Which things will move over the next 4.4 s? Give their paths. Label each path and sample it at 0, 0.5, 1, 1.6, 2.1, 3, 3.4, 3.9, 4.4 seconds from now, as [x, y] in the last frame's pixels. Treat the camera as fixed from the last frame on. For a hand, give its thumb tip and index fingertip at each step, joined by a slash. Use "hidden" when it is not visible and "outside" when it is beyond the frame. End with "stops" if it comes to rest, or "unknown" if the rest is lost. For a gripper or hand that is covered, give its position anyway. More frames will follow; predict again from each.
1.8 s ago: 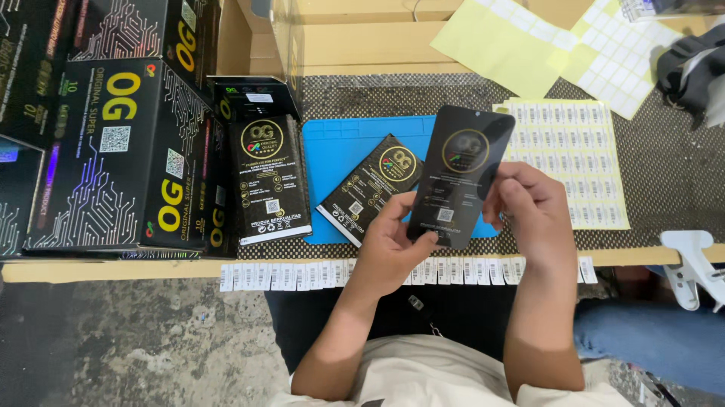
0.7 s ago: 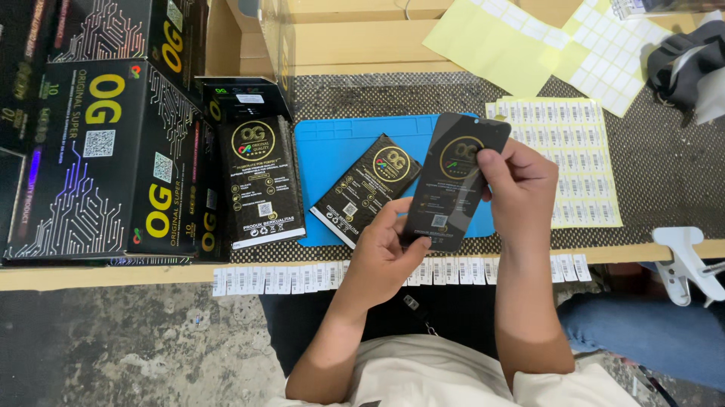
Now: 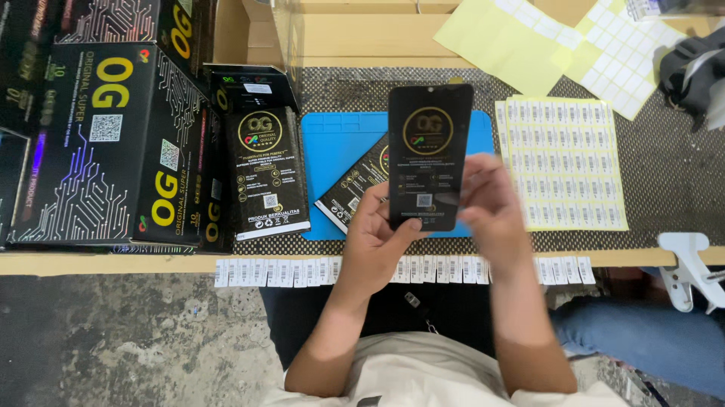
phone screen with orange flex cable: [428, 157] [433, 156] [400, 155] [410, 190] [419, 193] [452, 202] [448, 200] [460, 209] [421, 173]
small white barcode sticker: [586, 270] [586, 270] [586, 270] [601, 263] [611, 258] [447, 219] [448, 226] [429, 203] [415, 187]
left hand: [420, 227]/[410, 188] [428, 228]/[416, 193] [427, 228]/[425, 180] [417, 266]/[439, 201] [420, 271]/[449, 205] [433, 286]/[451, 207] [434, 284]/[454, 204] [440, 278]/[462, 215] [428, 241]/[425, 196]
right hand: [458, 217]/[461, 173] [467, 186]/[434, 194] [407, 231]/[407, 200] [600, 262]/[587, 292] [613, 272]/[621, 304] [435, 226]/[462, 223] [436, 233]/[459, 233] [456, 225]/[522, 151] [525, 308]/[482, 283]

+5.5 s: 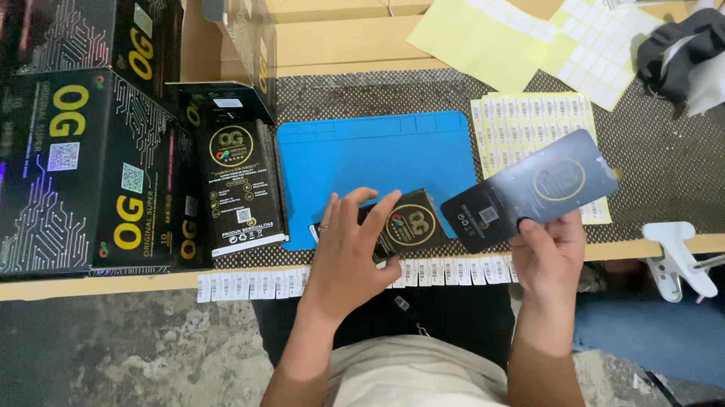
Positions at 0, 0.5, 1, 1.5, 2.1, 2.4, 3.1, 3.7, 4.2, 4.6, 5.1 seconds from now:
black OG packaging sleeve: [391, 230] [446, 220] [527, 176] [529, 178] [533, 184] stops
black OG packaging sleeve: [241, 185] [241, 185] [241, 185] [265, 240] [424, 257] [439, 261] [334, 174] stops
phone screen with orange flex cable: hidden hidden hidden hidden hidden hidden [472, 239] [370, 134] [370, 154] [367, 153] [333, 143]
left hand: [391, 267]/[402, 199] [434, 259]/[400, 187] [297, 276]/[259, 236] [261, 293]/[253, 292] [422, 302]/[398, 218] [429, 294]/[424, 230] [445, 283]/[478, 237] [410, 261]/[378, 161] [373, 220]/[383, 168] [374, 216]/[379, 161] [345, 192]/[355, 148]
right hand: [524, 218]/[551, 201] [468, 278]/[461, 199] [540, 220]/[553, 179] [537, 211]/[544, 192] [500, 244]/[498, 247] [474, 276]/[463, 263] [497, 202]/[496, 216] [407, 256]/[402, 244] [418, 244]/[418, 271] [381, 259]/[386, 254] [416, 321]/[410, 287]

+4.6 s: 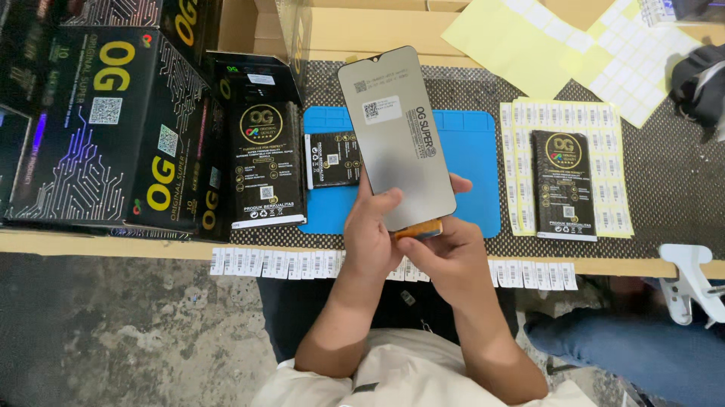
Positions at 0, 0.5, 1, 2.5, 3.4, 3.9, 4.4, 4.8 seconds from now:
phone screen with orange flex cable: [398, 139] [366, 125] [451, 166] [457, 175] [499, 183] [466, 205] [419, 172] [462, 196]
clear protective film with OG logo: hidden hidden hidden hidden [499, 183] [468, 204] [467, 249] [490, 263]
left hand: [400, 202]/[410, 148] [372, 176]/[385, 134] [438, 233]/[455, 193] [440, 256]/[463, 201] [457, 263]/[464, 250] [449, 274]/[458, 266] [417, 253]/[401, 274] [402, 267]/[407, 254]
right hand: [399, 248]/[404, 243] [430, 311]/[426, 277] [440, 264]/[437, 240] [450, 271]/[446, 252] [514, 207]/[502, 190] [505, 173]/[505, 194] [550, 262]/[548, 259] [578, 247]/[563, 249]

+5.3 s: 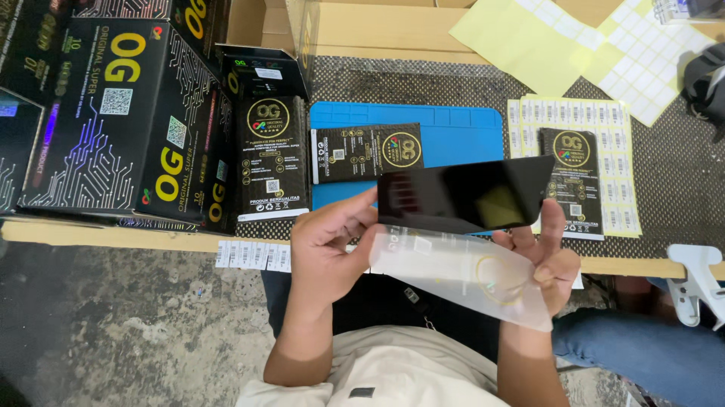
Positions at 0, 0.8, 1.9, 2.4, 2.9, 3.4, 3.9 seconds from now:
phone screen with orange flex cable: [464, 196] [431, 201] [449, 226] [455, 235] [457, 247] [474, 240] [478, 256]
clear protective film with OG logo: [459, 271] [419, 276] [449, 227] [454, 237] [457, 244] [477, 208] [499, 212]
left hand: [377, 233]/[376, 198] [356, 229]/[352, 197] [368, 231]/[371, 204] [377, 233]/[386, 209] [395, 225]/[399, 225] [404, 212]/[402, 218] [420, 226]/[416, 232]
right hand: [538, 289]/[534, 285] [501, 304]/[501, 302] [525, 243]/[526, 254] [530, 277]/[529, 278] [528, 244]/[533, 248] [575, 209]/[582, 209] [600, 185]/[605, 179]

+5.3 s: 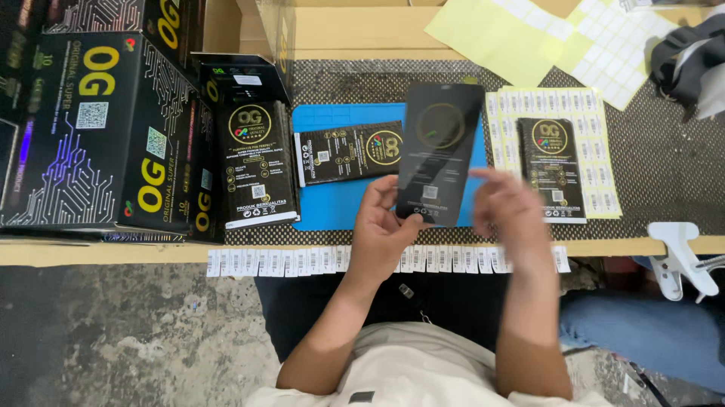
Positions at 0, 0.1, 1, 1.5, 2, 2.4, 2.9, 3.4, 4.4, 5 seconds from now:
phone screen with orange flex cable: [438, 154] [425, 152] [439, 161] [451, 167] [460, 175] [439, 209] [470, 156] [414, 139] [404, 147] [420, 168]
clear protective film with OG logo: [438, 154] [425, 152] [439, 161] [451, 167] [460, 175] [439, 209] [470, 156] hidden hidden hidden
left hand: [421, 221]/[404, 190] [419, 222]/[409, 188] [432, 233]/[428, 194] [433, 243]/[432, 210] [438, 231]/[425, 183] [425, 182]/[425, 147] [467, 217]/[447, 154] [420, 224]/[437, 147] [410, 249]/[415, 147] [420, 247]/[444, 175]
right hand: [495, 192]/[472, 179] [435, 231]/[431, 207] [470, 210]/[448, 215] [479, 205]/[459, 214] [463, 225]/[459, 209] [446, 250]/[443, 226] [465, 218]/[467, 194] [439, 262]/[454, 225] [466, 276]/[452, 265] [594, 281]/[582, 274]

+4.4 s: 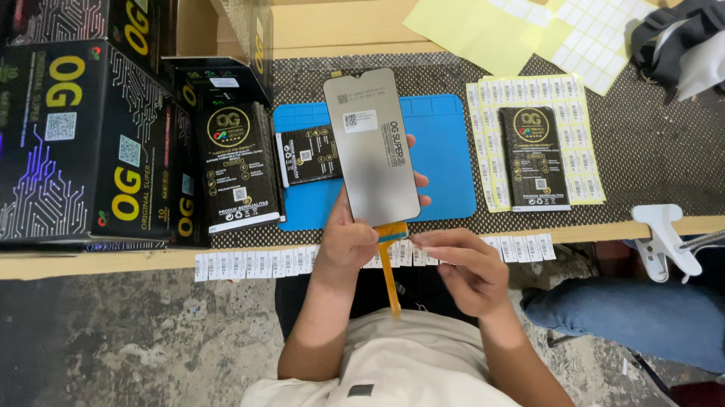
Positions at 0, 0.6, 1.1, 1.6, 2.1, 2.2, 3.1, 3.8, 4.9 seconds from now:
black OG packaging sleeve: [312, 155] [312, 155] [312, 155] [312, 155] [312, 155] [312, 155] [312, 155] [312, 155] [395, 198]
phone screen with orange flex cable: [373, 147] [389, 167] [395, 170] [407, 179] [429, 185] [426, 185] [389, 181] [434, 179] [523, 176]
small white barcode sticker: [547, 246] [547, 246] [543, 248] [560, 249] [418, 212] [417, 211] [373, 196] hidden hidden
left hand: [385, 247]/[385, 146] [393, 245]/[414, 173] [395, 250]/[415, 175] [403, 253]/[428, 187] [418, 264]/[440, 213] [417, 262]/[440, 214] [396, 262]/[409, 188] [407, 243]/[426, 176] [415, 249]/[414, 174]
right hand: [441, 271]/[427, 261] [575, 269]/[564, 263] [560, 276]/[542, 258] [585, 289]/[573, 261] [412, 214]/[432, 202] [409, 214]/[429, 202] [468, 221]/[481, 188] [475, 290]/[454, 221] [516, 215]/[523, 196]

